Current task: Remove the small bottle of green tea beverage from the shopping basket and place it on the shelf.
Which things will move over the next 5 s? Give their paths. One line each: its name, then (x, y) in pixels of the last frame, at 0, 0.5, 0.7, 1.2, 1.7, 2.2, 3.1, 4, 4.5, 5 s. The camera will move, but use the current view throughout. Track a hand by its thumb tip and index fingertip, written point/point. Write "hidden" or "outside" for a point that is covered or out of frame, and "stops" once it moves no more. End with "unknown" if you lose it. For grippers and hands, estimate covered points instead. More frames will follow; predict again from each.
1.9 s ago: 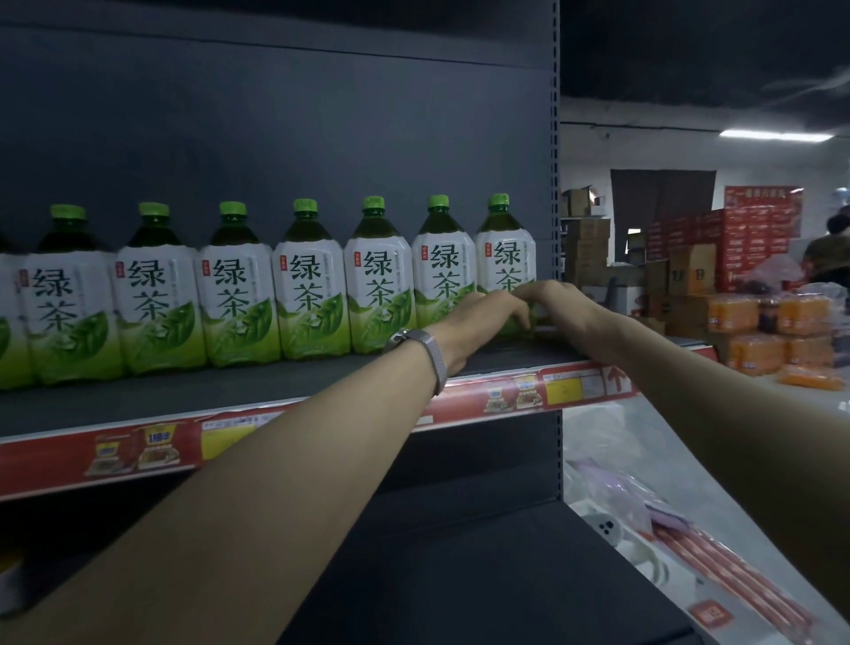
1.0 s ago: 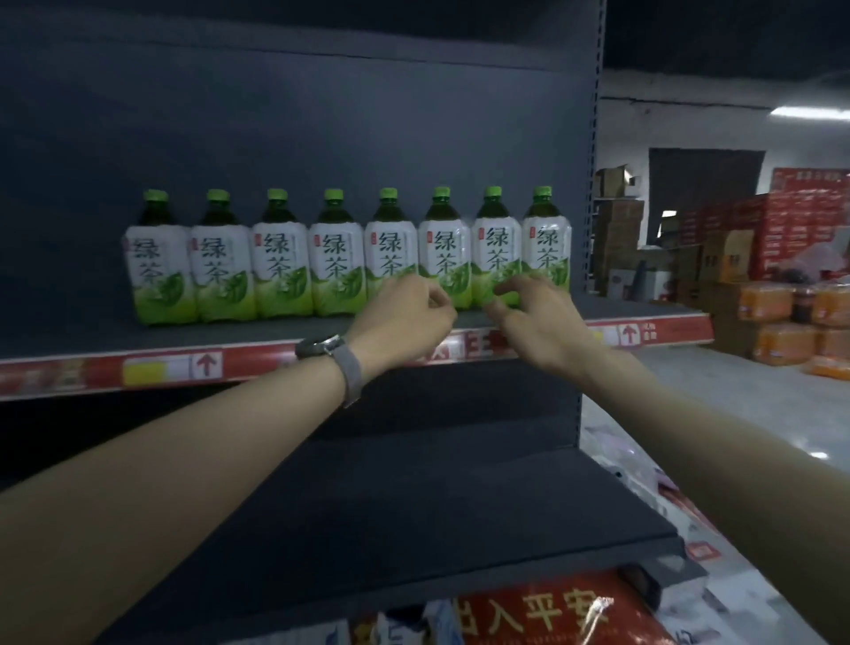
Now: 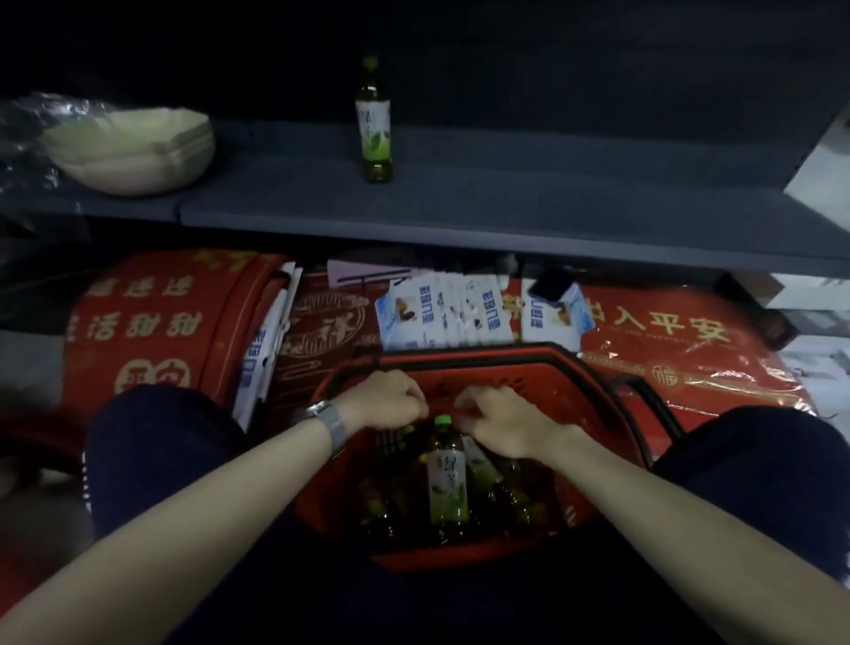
small green tea bottle: (448, 479) (448, 479) (447, 458) (442, 464) (435, 456) (438, 387) (424, 159) (409, 148) (410, 150) (413, 135)
small green tea bottle: (483, 472) (483, 472) (476, 458) (475, 463) (483, 463) (479, 389) (472, 185) (452, 151) (453, 155) (450, 138)
left hand: (427, 409)/(430, 409) (461, 447)/(437, 454) (466, 467)/(436, 453) (454, 474)/(444, 460) (448, 462)/(435, 439) (460, 389)/(447, 362) (437, 156)/(431, 141) (420, 184)/(406, 152) (412, 203)/(402, 185) (418, 178)/(404, 167)
right hand: (457, 421)/(458, 414) (468, 446)/(484, 454) (478, 462)/(488, 455) (478, 484)/(493, 474) (466, 473)/(499, 461) (450, 427)/(454, 390) (444, 202)/(475, 170) (425, 187)/(457, 146) (431, 199)/(457, 169) (430, 179)/(454, 154)

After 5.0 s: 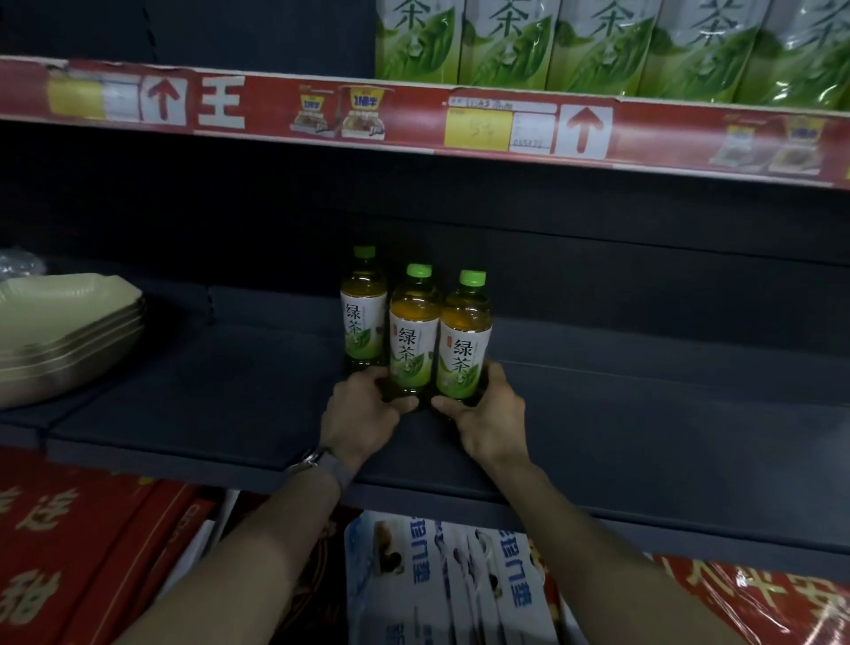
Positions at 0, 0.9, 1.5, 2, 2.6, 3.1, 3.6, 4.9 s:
small green tea bottle: (413, 335) (409, 320) stops
small green tea bottle: (464, 342) (455, 325) (454, 323) (454, 325) (445, 321) stops
left hand: (418, 397)/(399, 374) (411, 374)/(379, 358) (409, 375)/(378, 361) (406, 379)/(383, 369) (440, 496)/(448, 478) outside outside outside
right hand: (436, 399)/(469, 362) (439, 382)/(457, 358) (437, 379)/(456, 355) (438, 382)/(453, 366) (509, 501)/(501, 473) outside outside outside

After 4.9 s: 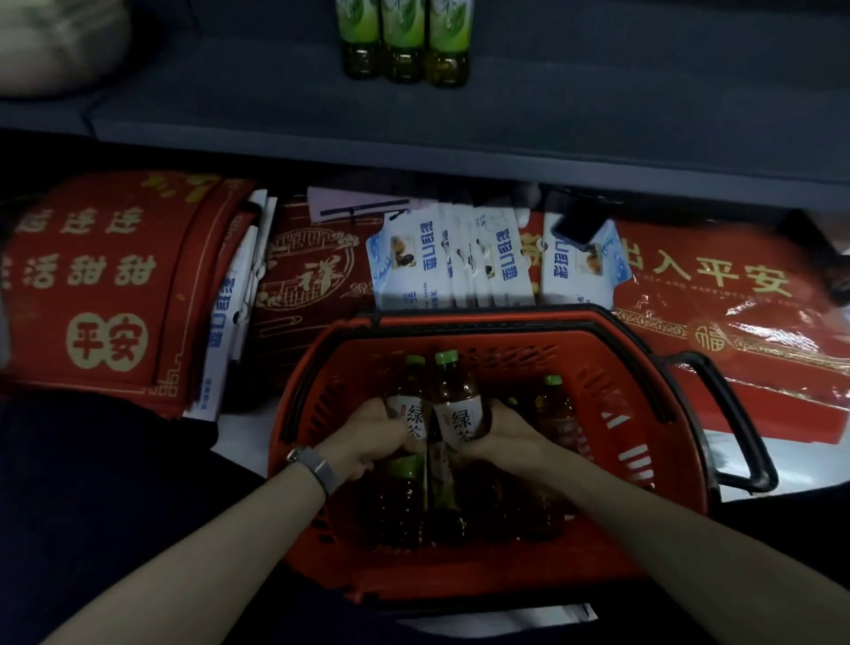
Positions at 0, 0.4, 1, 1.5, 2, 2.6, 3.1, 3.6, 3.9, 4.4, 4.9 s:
small green tea bottle: (410, 416) (429, 394) (449, 251) (509, 49) (506, 27) (510, 29) (507, 33) (528, 6) outside outside outside
small green tea bottle: (457, 415) (481, 376) (508, 261) (583, 63) (580, 27) (579, 27) (579, 36) (588, 8) outside outside outside
left hand: (424, 444)/(421, 418) (442, 419)/(432, 378) (462, 286)/(460, 230) (516, 98)/(520, 1) (512, 77)/outside (517, 83)/(504, 15) (508, 112)/(495, 84) (524, 82)/(505, 55) (515, 68)/(484, 56) (511, 59)/(489, 56) (512, 67)/(484, 55)
right hand: (454, 460)/(452, 441) (476, 416)/(470, 378) (486, 300)/(497, 255) (551, 113)/(571, 64) (549, 74)/(583, 15) (537, 93)/(578, 34) (538, 120)/(574, 84) (547, 82)/(587, 57) (536, 71)/(575, 48) (545, 73)/(574, 55) (541, 68)/(561, 55)

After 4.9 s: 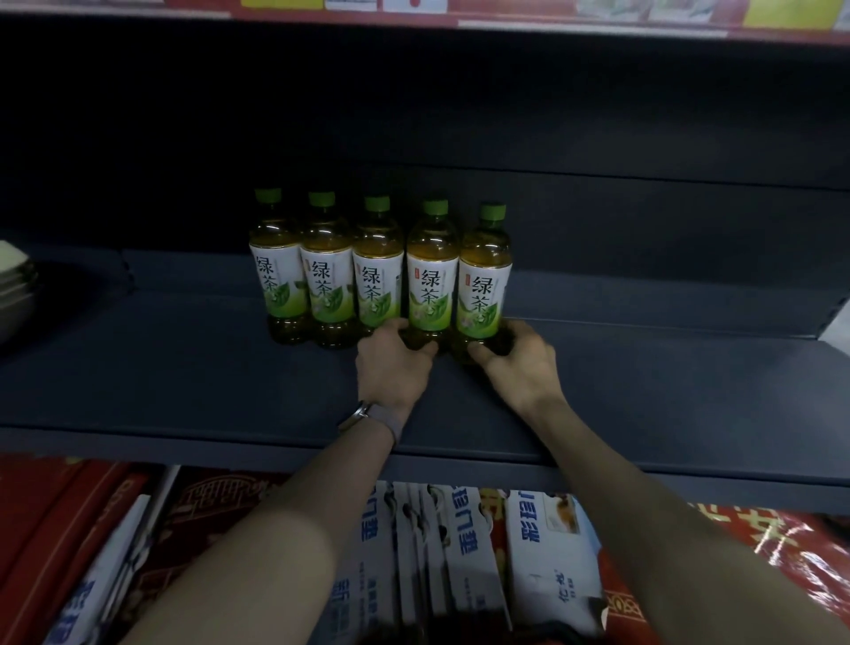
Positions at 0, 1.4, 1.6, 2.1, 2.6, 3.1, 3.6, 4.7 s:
left hand: (443, 340)/(415, 322) (426, 391)/(431, 365) (432, 470)/(442, 437) outside outside outside outside outside
right hand: (473, 341)/(492, 323) (508, 407)/(503, 385) (528, 482)/(512, 445) outside outside outside outside outside

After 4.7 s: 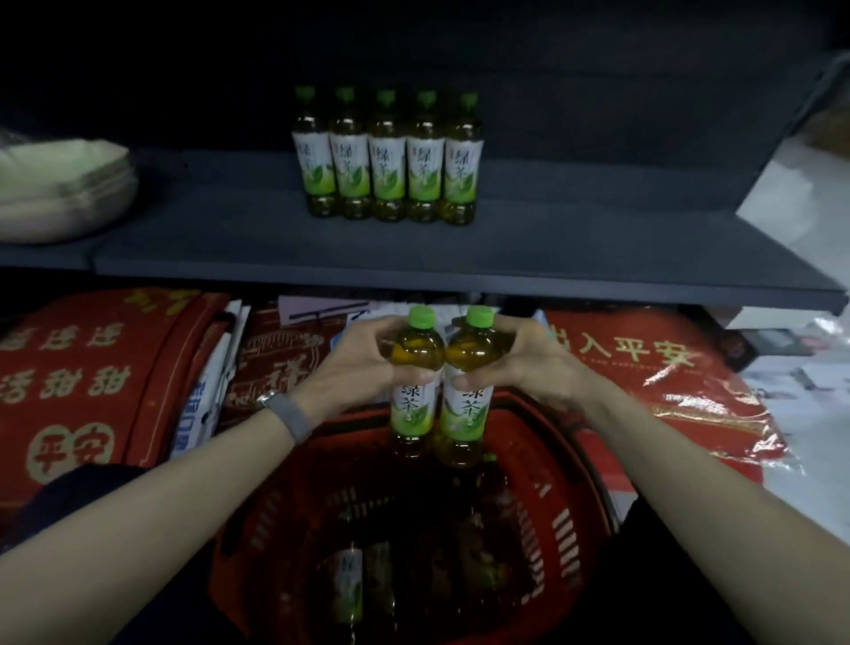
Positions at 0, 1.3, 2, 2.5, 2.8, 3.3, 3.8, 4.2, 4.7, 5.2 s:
small green tea bottle: (416, 382) (495, 188) (491, 195) (500, 176) (497, 168) (497, 169) (496, 178) stops
small green tea bottle: (469, 384) (542, 190) (540, 195) (542, 178) (538, 171) (538, 169) (534, 185) stops
left hand: (432, 378)/(429, 333) (510, 174)/(513, 129) (493, 242)/(481, 218) (501, 217)/(487, 206) (501, 207)/(490, 201) (499, 210)/(482, 202) (496, 229)/(498, 232) (457, 326)/(454, 348) (415, 479)/(402, 485) (477, 524)/(445, 522)
right hand: (465, 390)/(461, 339) (535, 186)/(552, 140) (522, 239)/(550, 206) (523, 220)/(549, 197) (520, 213)/(545, 190) (522, 207)/(546, 191) (530, 229)/(545, 217) (485, 321)/(488, 308) (475, 475)/(479, 458) (490, 510)/(499, 517)

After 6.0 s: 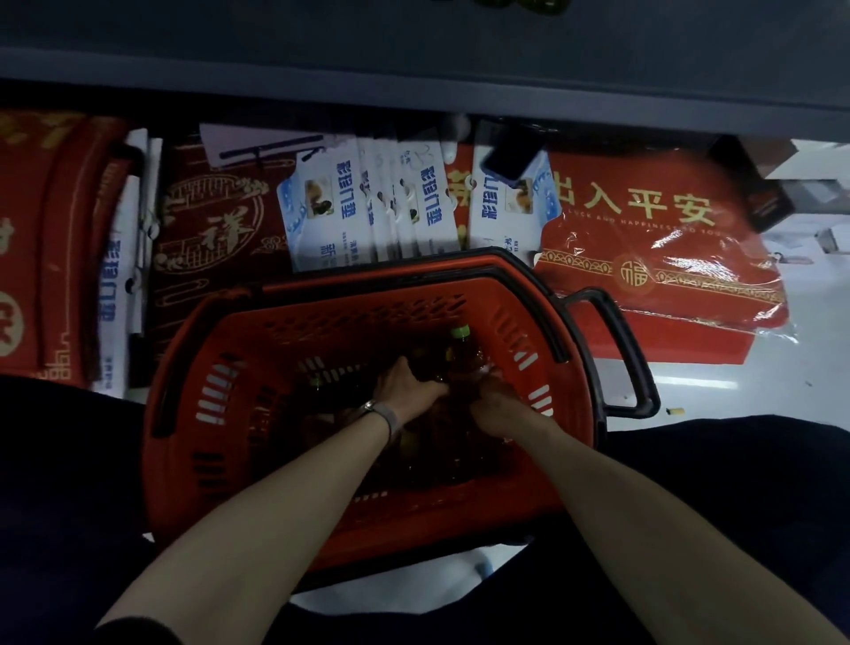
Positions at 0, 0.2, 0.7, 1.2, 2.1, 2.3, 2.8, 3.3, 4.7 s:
small green tea bottle: (424, 399) (418, 404) (405, 358) (416, 253) outside outside outside outside outside
small green tea bottle: (466, 376) (462, 376) (462, 351) (495, 255) outside outside outside outside outside
left hand: (455, 385)/(423, 373) (448, 395)/(425, 383) (419, 339)/(408, 309) (440, 224)/(434, 182) outside outside outside (622, 33)/outside outside
right hand: (475, 399)/(476, 381) (471, 403)/(460, 388) (451, 359)/(450, 327) (476, 257)/(472, 229) outside outside outside (667, 2)/outside outside

